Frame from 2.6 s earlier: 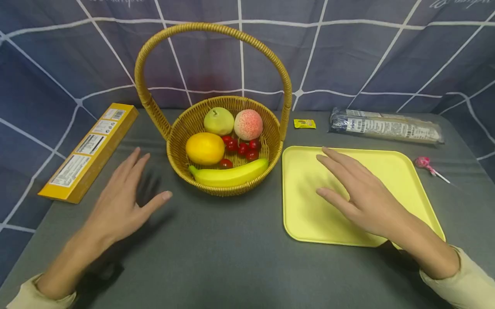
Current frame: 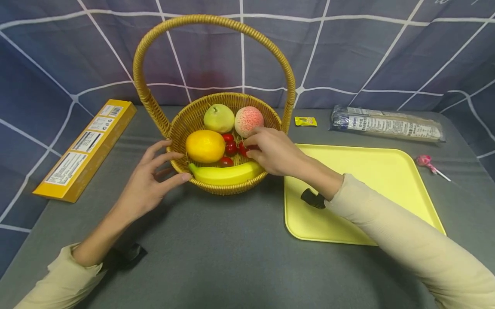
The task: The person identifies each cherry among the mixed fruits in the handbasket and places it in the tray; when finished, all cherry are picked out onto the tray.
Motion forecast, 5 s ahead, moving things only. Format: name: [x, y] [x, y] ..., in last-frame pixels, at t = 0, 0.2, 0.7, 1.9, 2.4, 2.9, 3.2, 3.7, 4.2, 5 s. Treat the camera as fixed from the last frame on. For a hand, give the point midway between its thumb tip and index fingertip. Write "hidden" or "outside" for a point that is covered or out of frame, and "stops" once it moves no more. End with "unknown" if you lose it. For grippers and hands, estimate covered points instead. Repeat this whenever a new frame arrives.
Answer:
dark red cherry: hidden hidden [274, 156] [323, 174] [321, 172] [326, 181] [329, 187] stops
right hand: [244, 152] [246, 150] [272, 157] [323, 171] [322, 170] [294, 161] [259, 156] [236, 146] [238, 150] [235, 150]

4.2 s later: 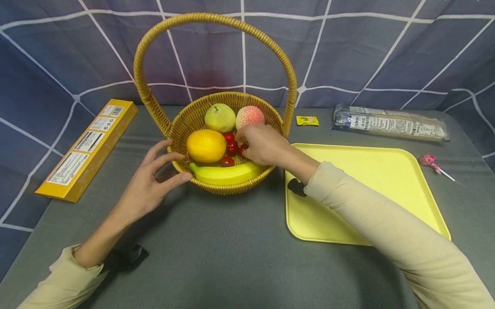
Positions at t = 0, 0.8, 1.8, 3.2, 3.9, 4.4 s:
dark red cherry: [244, 149] [242, 147] [261, 157] [350, 187] [348, 184] [351, 182]
right hand: [239, 149] [236, 149] [255, 159] [348, 189] [346, 182] [326, 180]

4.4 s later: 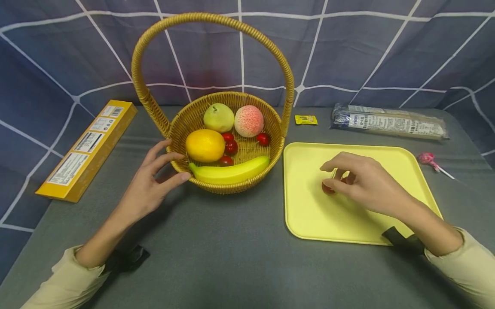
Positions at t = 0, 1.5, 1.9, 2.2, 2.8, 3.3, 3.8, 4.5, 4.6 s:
dark red cherry: [227, 160] hidden hidden hidden hidden [230, 151] [243, 156] [285, 170] [293, 172]
right hand: [324, 178] [220, 164] [219, 165] [216, 168] [223, 157] [223, 154] [238, 159] [282, 177] [292, 180]

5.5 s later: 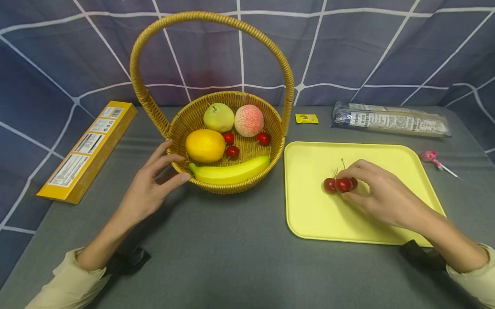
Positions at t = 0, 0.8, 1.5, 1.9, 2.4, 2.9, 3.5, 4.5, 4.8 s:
dark red cherry: [232, 152] [232, 152] [232, 152] [232, 152] [232, 152] [233, 153] [232, 143] [273, 152] [320, 152]
right hand: [341, 191] [339, 192] [314, 183] [264, 164] [230, 153] [232, 157] [226, 146] [268, 156] [317, 156]

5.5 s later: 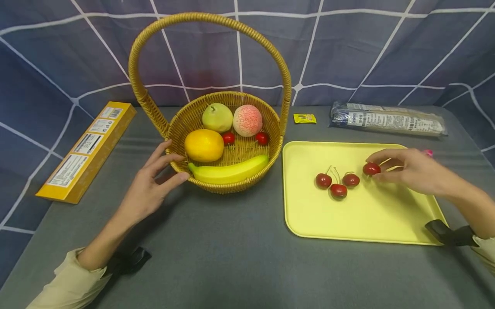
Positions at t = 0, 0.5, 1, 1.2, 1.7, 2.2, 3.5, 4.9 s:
dark red cherry: [371, 169] [377, 174] stops
bright red cherry: [262, 138] [262, 138] [262, 138] [262, 138] [262, 138] [262, 138] hidden [244, 149]
right hand: [372, 171] [378, 176] [377, 174] [371, 169] [324, 167] [253, 150] [240, 149] [231, 147]

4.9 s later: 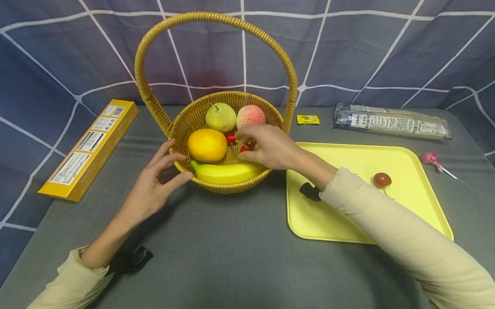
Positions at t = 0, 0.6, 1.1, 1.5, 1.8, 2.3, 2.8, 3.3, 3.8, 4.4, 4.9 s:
bright red cherry: [247, 149] [255, 152] [292, 156] [338, 166] [371, 165] [397, 171] [398, 178] [391, 178] stops
right hand: [235, 147] [243, 157] [285, 162] [335, 171] [367, 166] [393, 171] [392, 180] [395, 173] [357, 175] [277, 162] [232, 147]

